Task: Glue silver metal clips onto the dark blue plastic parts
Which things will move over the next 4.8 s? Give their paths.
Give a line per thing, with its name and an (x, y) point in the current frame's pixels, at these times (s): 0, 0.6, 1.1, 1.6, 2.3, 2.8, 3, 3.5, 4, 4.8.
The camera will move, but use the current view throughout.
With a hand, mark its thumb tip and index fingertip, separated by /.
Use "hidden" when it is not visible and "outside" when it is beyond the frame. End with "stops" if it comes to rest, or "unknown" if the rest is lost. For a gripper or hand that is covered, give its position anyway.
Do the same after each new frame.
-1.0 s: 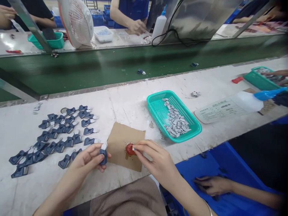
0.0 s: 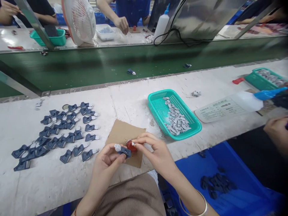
dark blue plastic part: (123, 151) (126, 148) (123, 145) (103, 128) (100, 125) stops
dark blue plastic part: (131, 72) (131, 72) (131, 72) (131, 72) (108, 73) (108, 83) (114, 113) (117, 153) (116, 150) (122, 151)
small silver metal clip: (133, 144) (132, 149) (127, 150) hidden hidden hidden hidden hidden hidden hidden
small silver metal clip: hidden hidden hidden hidden (173, 135) (157, 145) (156, 147) (133, 145) (132, 144) (135, 145)
left hand: (126, 151)/(124, 148) (131, 151)/(128, 147) (133, 149)/(128, 137) (108, 127)/(105, 124) (107, 78)/(108, 73) (99, 84)/(105, 85) (107, 110)/(107, 108) (118, 152)/(114, 147) (114, 148)/(115, 141) (122, 150)/(120, 145)
right hand: (137, 143)/(132, 144) (133, 149)/(130, 150) (131, 150)/(129, 149) (172, 122)/(166, 122) (180, 136)/(172, 131) (159, 150)/(156, 149) (159, 150)/(156, 148) (136, 147)/(131, 147) (136, 146)/(131, 147) (138, 144)/(134, 145)

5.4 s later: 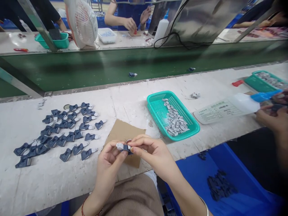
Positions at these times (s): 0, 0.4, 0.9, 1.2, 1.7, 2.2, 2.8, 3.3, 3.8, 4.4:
dark blue plastic part: (125, 148) (127, 146) (116, 120) (111, 109) (103, 112) stops
dark blue plastic part: (133, 74) (133, 74) (133, 74) (133, 74) (122, 74) (130, 79) (129, 147) (115, 149) (113, 149) (117, 149)
small silver metal clip: hidden hidden hidden hidden hidden (170, 138) (154, 149) (142, 144) (131, 143) (131, 145)
left hand: (128, 148)/(124, 145) (127, 146)/(126, 138) (123, 122)/(119, 113) (116, 114)/(116, 108) (117, 81)/(117, 76) (117, 80)/(118, 82) (109, 146)/(107, 139) (109, 150)/(107, 145) (114, 152)/(114, 146) (120, 152)/(119, 146)
right hand: (130, 147)/(128, 146) (130, 148)/(130, 146) (169, 123)/(163, 120) (176, 114)/(170, 113) (174, 113)/(171, 117) (177, 142)/(169, 137) (158, 153)/(153, 152) (145, 146)/(141, 144) (135, 145)/(130, 147) (135, 146)/(129, 147)

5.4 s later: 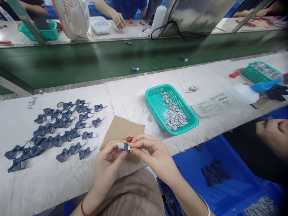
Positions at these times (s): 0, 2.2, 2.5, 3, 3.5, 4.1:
dark blue plastic part: (135, 69) (122, 66) (117, 65) (98, 125) (104, 151) (110, 152)
small silver metal clip: hidden hidden hidden (153, 120) (137, 133) (129, 141)
left hand: (127, 150)/(127, 143) (117, 75)/(115, 71) (108, 72)/(108, 71) (100, 123)/(98, 119) (111, 150)/(109, 143) (115, 149)/(115, 145)
right hand: (130, 148)/(127, 147) (191, 104)/(183, 103) (170, 104)/(163, 104) (157, 120)/(152, 122) (140, 137)/(136, 137) (134, 143)/(128, 142)

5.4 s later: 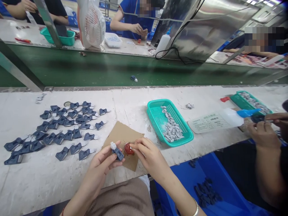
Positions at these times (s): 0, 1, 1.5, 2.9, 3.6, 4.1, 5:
dark blue plastic part: (117, 151) (125, 151) (127, 148) hidden hidden hidden hidden
dark blue plastic part: (134, 79) (134, 79) (134, 79) hidden (100, 102) (86, 110) (84, 108)
white glue bottle with blue nozzle: (217, 121) (217, 121) (217, 121) (221, 119) (168, 148) (163, 147) (162, 147)
left hand: (118, 151)/(120, 143) (128, 154)/(128, 149) (130, 152)/(130, 141) (110, 80)/(110, 79) (100, 100)/(105, 97) (95, 102)/(100, 100) (92, 101)/(98, 99)
right hand: (135, 149)/(130, 149) (129, 150)/(126, 151) (130, 150)/(130, 149) (205, 121)/(220, 120) (191, 143)/(171, 137) (183, 144)/(163, 138) (180, 141)/(160, 139)

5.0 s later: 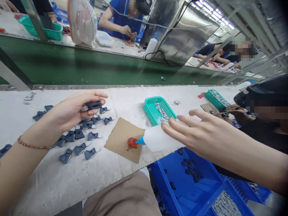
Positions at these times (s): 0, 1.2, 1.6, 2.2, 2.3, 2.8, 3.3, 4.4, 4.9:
dark blue plastic part: (93, 106) (111, 108) (114, 121) (132, 119) (131, 119) (121, 130) (122, 144) (133, 142) (135, 141)
white glue bottle with blue nozzle: (166, 137) (227, 125) (207, 123) stops
small silver metal clip: hidden hidden hidden hidden hidden (160, 129) (141, 132) (143, 138) (140, 142)
left hand: (102, 98)/(106, 96) (114, 110)/(114, 105) (116, 115)/(118, 115) (133, 118)/(131, 117) (130, 117)/(131, 117) (126, 130)/(124, 128) (127, 146)/(124, 141) (135, 144)/(134, 139) (137, 144)/(136, 140)
right hand: (183, 129)/(165, 130) (209, 127)/(215, 119) (200, 130)/(211, 128) (165, 119)/(162, 120) (165, 118)/(162, 121) (161, 128)/(162, 129) (145, 134)/(140, 135) (144, 138)/(142, 136) (141, 142)/(139, 142)

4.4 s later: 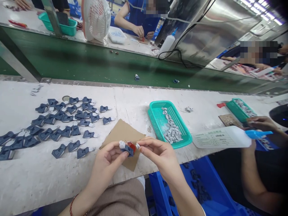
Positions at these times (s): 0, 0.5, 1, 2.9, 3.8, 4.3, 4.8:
dark blue plastic part: (126, 148) (128, 148) (131, 150) (107, 92) stops
dark blue plastic part: (137, 77) (137, 77) (137, 77) (106, 70) (138, 126) (129, 132) (114, 131)
small silver metal clip: hidden hidden hidden hidden (151, 148) (147, 146) (132, 146)
left hand: (128, 150)/(129, 145) (131, 151)/(131, 146) (133, 152)/(135, 147) (109, 74)/(107, 68) (125, 130)/(119, 125) (121, 138)/(121, 135) (118, 137)/(120, 133)
right hand: (139, 146)/(137, 144) (135, 150)/(133, 150) (137, 152)/(138, 154) (161, 153)/(154, 147) (154, 152)/(150, 148) (151, 148)/(146, 145) (136, 149)/(130, 147)

